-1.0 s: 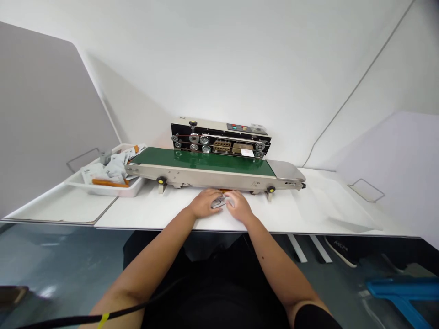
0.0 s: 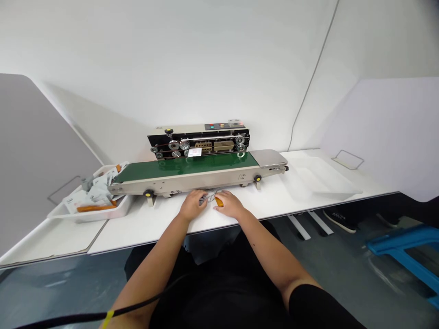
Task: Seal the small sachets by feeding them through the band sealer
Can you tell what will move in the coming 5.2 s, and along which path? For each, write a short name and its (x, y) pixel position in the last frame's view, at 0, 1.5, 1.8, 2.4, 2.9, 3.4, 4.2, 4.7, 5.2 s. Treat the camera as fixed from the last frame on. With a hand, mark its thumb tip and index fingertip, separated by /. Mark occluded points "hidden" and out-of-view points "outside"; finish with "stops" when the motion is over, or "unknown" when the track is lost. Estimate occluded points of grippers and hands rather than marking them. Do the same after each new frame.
orange sachet: (219, 201) (260, 145) (236, 152) (219, 159) (199, 161) (244, 147) (105, 174) stops
right hand: (214, 208)/(213, 199) (256, 146)/(256, 146) (243, 146)/(245, 147) (235, 162)/(236, 162) (202, 160)/(206, 159) (249, 139)/(250, 140) (210, 204)/(208, 192) (210, 207)/(207, 201) (214, 196)/(209, 196)

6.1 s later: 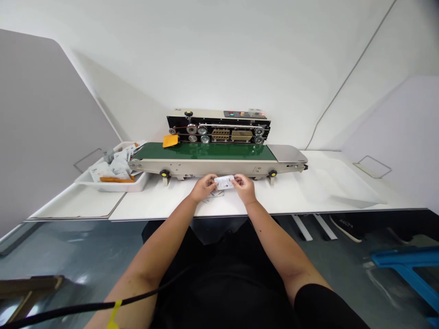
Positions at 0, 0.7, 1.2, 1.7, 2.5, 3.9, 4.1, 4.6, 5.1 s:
white sachet: (224, 183) (275, 137) (252, 140) (222, 138) stops
white sachet: hidden hidden hidden hidden (231, 183) (235, 187) (234, 187) (229, 181) (261, 133)
right hand: (232, 180)/(232, 177) (285, 137)/(284, 137) (259, 138)/(260, 139) (233, 185)/(230, 184) (229, 187)/(230, 180) (228, 187)/(227, 184) (232, 184)/(229, 182) (228, 187)/(227, 183) (262, 142)/(262, 143)

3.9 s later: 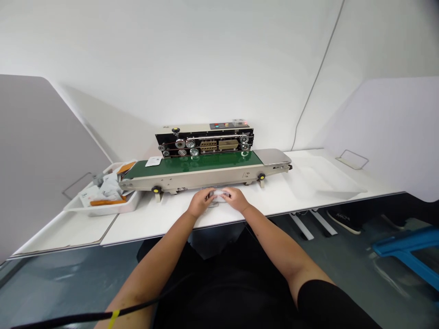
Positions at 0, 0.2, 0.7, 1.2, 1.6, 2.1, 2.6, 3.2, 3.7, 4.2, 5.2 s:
white sachet: (219, 195) (218, 195) (212, 190) (237, 144) (256, 140) (234, 149) (199, 153) stops
white sachet: hidden hidden hidden hidden hidden hidden hidden (218, 196) (219, 195) (217, 197) (215, 188)
left hand: (215, 197)/(216, 191) (214, 196)/(212, 191) (213, 193)/(208, 194) (212, 195)/(212, 192) (212, 196)/(212, 193) (211, 196)/(212, 195) (211, 196)/(212, 195) (214, 198)/(215, 192) (213, 196)/(214, 186) (213, 195)/(213, 190) (212, 193)/(207, 193)
right hand: (221, 196)/(220, 193) (224, 192)/(222, 191) (221, 196)/(220, 192) (248, 149)/(248, 150) (265, 141)/(265, 143) (246, 141)/(248, 141) (221, 197)/(219, 193) (225, 193)/(222, 195) (227, 192)/(223, 191) (225, 195)/(223, 195) (224, 195)/(223, 189)

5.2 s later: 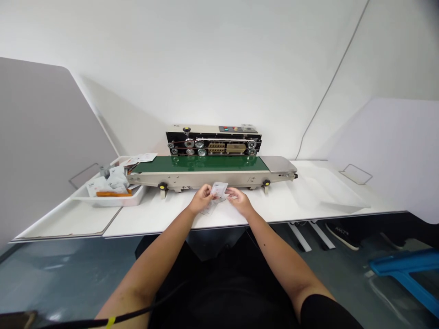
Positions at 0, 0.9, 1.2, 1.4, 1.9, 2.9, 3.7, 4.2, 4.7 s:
white sachet: (219, 189) (261, 153) (245, 152) (238, 153) (223, 152) (223, 152) (223, 152) (223, 152) hidden
white sachet: hidden hidden hidden hidden (212, 206) (221, 199) (240, 163) (259, 152) (244, 152)
right hand: (229, 197)/(228, 191) (264, 147)/(266, 147) (249, 147)/(250, 147) (246, 149)/(246, 148) (213, 210)/(209, 201) (226, 193)/(224, 194) (242, 168)/(243, 165) (264, 148)/(265, 149) unknown

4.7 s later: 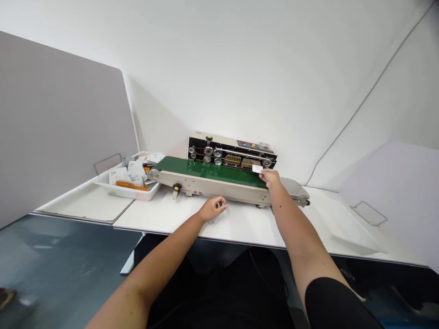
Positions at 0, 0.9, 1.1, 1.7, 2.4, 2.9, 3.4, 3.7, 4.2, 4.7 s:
white sachet: (264, 168) (232, 162) (232, 162) (232, 162) (232, 162) (232, 162) (232, 162) hidden hidden hidden
white sachet: hidden (222, 220) (231, 213) (247, 207) (240, 209) (239, 209) (244, 206) (240, 205) (245, 203) (244, 210)
left hand: (227, 206)/(227, 202) (222, 200)/(221, 196) (223, 201)/(222, 199) (226, 205)/(226, 202) (223, 200)/(223, 197) (221, 199)/(221, 196) unknown

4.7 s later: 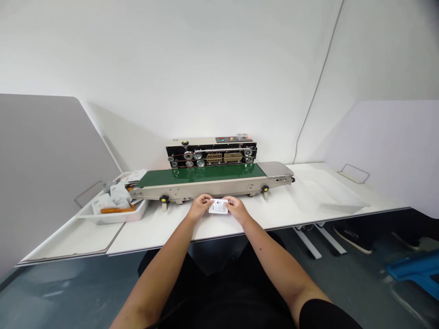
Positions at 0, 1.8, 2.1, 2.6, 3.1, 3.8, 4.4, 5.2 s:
white sachet: (219, 207) (236, 161) (212, 164) stops
right hand: (223, 204)/(222, 200) (245, 155)/(247, 155) (236, 175)/(234, 173) unknown

